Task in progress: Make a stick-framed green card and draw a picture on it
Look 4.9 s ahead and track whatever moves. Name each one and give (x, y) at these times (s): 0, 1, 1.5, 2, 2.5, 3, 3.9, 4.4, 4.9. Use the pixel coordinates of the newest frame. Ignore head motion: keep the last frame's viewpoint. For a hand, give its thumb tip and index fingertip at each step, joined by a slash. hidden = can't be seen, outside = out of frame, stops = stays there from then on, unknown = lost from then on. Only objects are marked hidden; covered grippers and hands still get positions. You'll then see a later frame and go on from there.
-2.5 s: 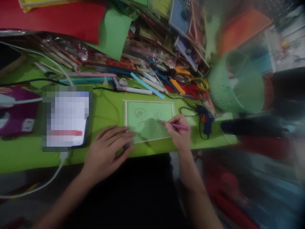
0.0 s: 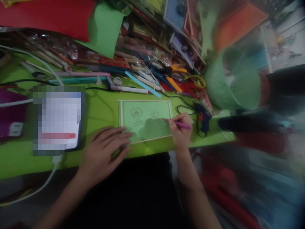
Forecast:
pink marker: (178, 123) (177, 124) (174, 123) (172, 122) (172, 123) (173, 123) (172, 122) (173, 123) (177, 122)
right hand: (170, 120)/(173, 122) (169, 120)/(172, 123) (167, 120)/(170, 122) (164, 119)/(167, 121) (164, 120)/(167, 122) (165, 120)/(168, 122) (165, 119)/(168, 121) (166, 120)/(169, 122) (170, 119)/(172, 121)

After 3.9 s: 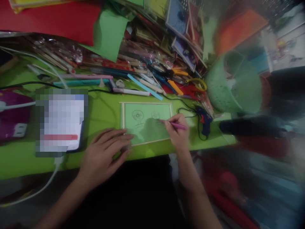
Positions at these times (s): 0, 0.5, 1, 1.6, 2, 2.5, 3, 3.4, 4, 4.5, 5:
pink marker: (173, 125) (174, 125) (178, 124) (181, 122) (175, 128) stops
right hand: (166, 121)/(169, 124) (168, 122)/(170, 124) (171, 121)/(173, 123) (174, 121)/(175, 117) (166, 126)/(170, 127) (165, 125)/(169, 126) (165, 125)/(169, 126) (165, 126)/(169, 127) (167, 124)/(171, 126) stops

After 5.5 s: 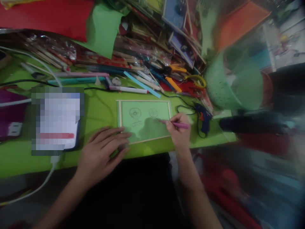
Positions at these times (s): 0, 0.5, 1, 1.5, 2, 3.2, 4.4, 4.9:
pink marker: (174, 124) (174, 124) (180, 123) (192, 119) (196, 120) (192, 121) (188, 119) (186, 120)
left hand: (126, 147)/(128, 144) (126, 147)/(128, 144) (127, 147)/(129, 144) (124, 145)/(127, 143) (123, 142)/(125, 139) (118, 136)/(120, 131) (120, 137)/(121, 133) (114, 138)/(118, 129)
right hand: (167, 121)/(171, 123) (167, 121)/(171, 123) (171, 120)/(175, 122) (187, 115)/(188, 114) (194, 117)/(192, 116) (197, 114)/(192, 113) (194, 112)/(189, 113) (195, 115)/(186, 113)

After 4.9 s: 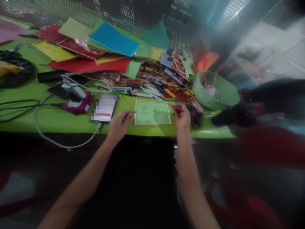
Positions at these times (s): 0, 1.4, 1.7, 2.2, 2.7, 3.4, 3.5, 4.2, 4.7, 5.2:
pink marker: (178, 110) (160, 114) (159, 115) (154, 101) (143, 89) hidden hidden hidden hidden hidden
left hand: (132, 114)/(135, 113) (147, 114)/(151, 115) (146, 115)/(150, 117) (141, 110)/(143, 99) (138, 119)/(140, 118) stops
right hand: (182, 105)/(177, 106) (160, 109)/(158, 112) (159, 109)/(158, 113) (156, 98)/(155, 100) (144, 92)/(140, 90) (141, 90)/(139, 89) (142, 91)/(139, 89) (123, 90)/(121, 91) (130, 85)/(128, 86) (137, 88)/(136, 89)

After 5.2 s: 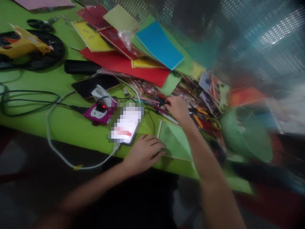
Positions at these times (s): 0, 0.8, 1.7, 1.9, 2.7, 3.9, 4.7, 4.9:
blue marker: (164, 104) (180, 141) (226, 167) (213, 147) (195, 146) stops
left hand: (164, 152)/(165, 149) (159, 146)/(162, 132) (165, 158)/(159, 162) (165, 157)/(161, 158) (161, 157)/(160, 158) stops
right hand: (165, 105)/(164, 105) (180, 141)/(177, 140) (233, 160)/(224, 164) (213, 147)/(212, 145) (192, 144)/(192, 144) stops

